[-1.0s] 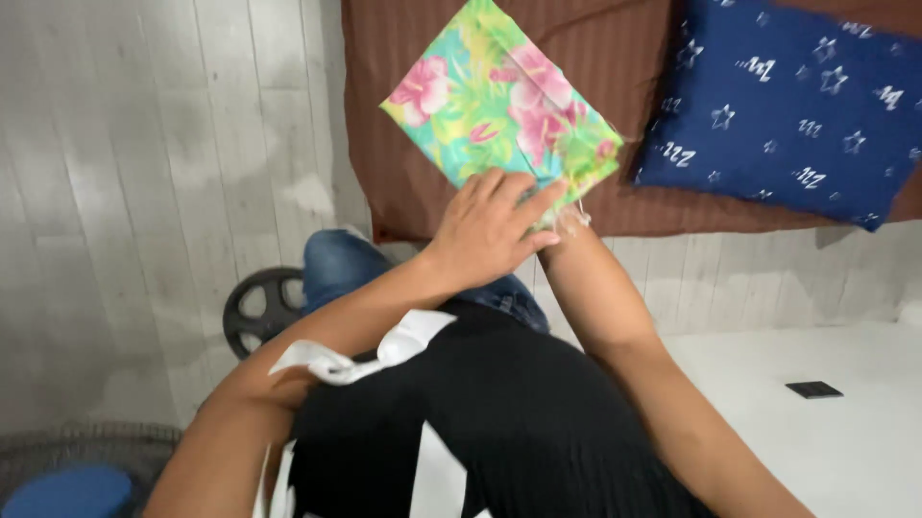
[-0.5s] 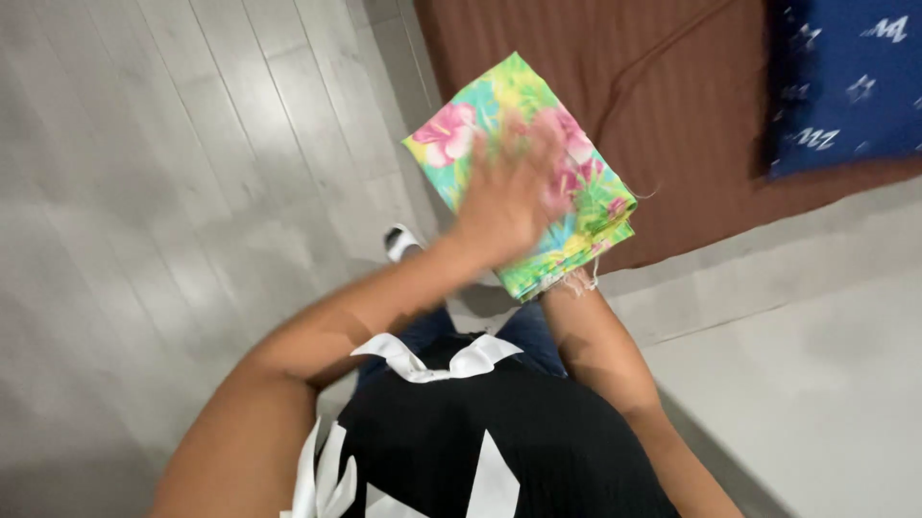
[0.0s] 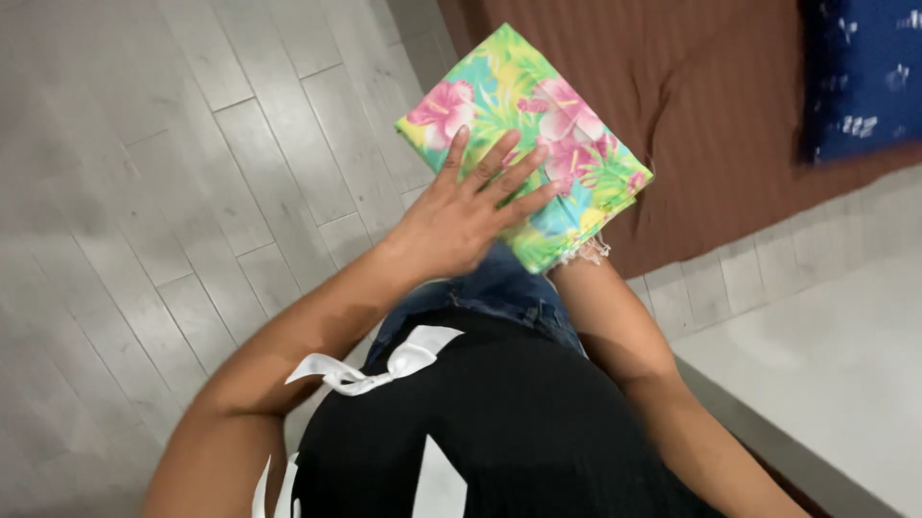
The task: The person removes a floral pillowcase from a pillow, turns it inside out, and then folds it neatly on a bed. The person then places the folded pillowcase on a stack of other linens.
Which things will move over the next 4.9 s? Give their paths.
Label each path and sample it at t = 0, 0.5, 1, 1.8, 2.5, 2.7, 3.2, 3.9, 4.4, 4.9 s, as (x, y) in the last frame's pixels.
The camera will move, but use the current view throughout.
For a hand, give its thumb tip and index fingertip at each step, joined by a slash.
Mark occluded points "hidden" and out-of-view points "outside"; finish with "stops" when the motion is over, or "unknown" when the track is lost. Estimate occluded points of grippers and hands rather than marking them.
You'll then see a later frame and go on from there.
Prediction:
folded floral pillowcase: (521, 147) (439, 175) (483, 161) (433, 168) (424, 204) (415, 221) (358, 192) (327, 155) (343, 171) (351, 170)
folded brown cloth: hidden hidden hidden hidden (202, 89) (215, 81) (205, 120) (190, 187) (201, 192) (152, 180)
left hand: (501, 229)/(557, 184) (403, 148)/(426, 147) (434, 152)/(390, 115) (363, 194)/(371, 191) (257, 124)/(225, 78) (261, 133)/(251, 82) unknown
right hand: (543, 141)/(504, 119) (458, 161)/(445, 127) (512, 173)/(489, 146) (460, 180)/(399, 180) (471, 207)/(451, 210) (467, 217)/(447, 208) (422, 186)/(401, 184) (400, 144)/(382, 151) (411, 161)/(389, 160) (419, 159)/(404, 159)

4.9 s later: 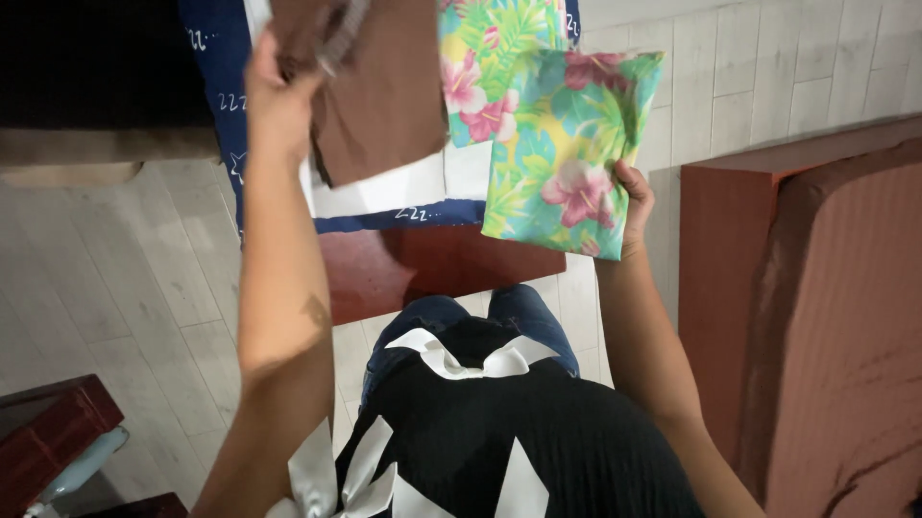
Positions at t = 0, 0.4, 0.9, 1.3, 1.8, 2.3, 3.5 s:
folded floral pillowcase: (569, 151) (520, 87) (488, 66) (495, 71) (490, 60) hidden (454, 45)
folded brown cloth: (372, 83) (340, 81) (340, 81) (340, 81) (349, 77) (511, 61) outside
left hand: (324, 64)/(289, 15) (463, 105)/(452, 77) (455, 110)/(414, 54) (472, 114)/(451, 64) (342, 85)/(327, 80) (469, 51)/(454, 11) (516, 291)/(572, 276)
right hand: (622, 161)/(601, 153) (587, 94)/(549, 95) (554, 99)/(573, 78) (557, 111)/(560, 94) (477, 149)/(477, 114) (496, 162)/(519, 114) (526, 275)/(579, 261)

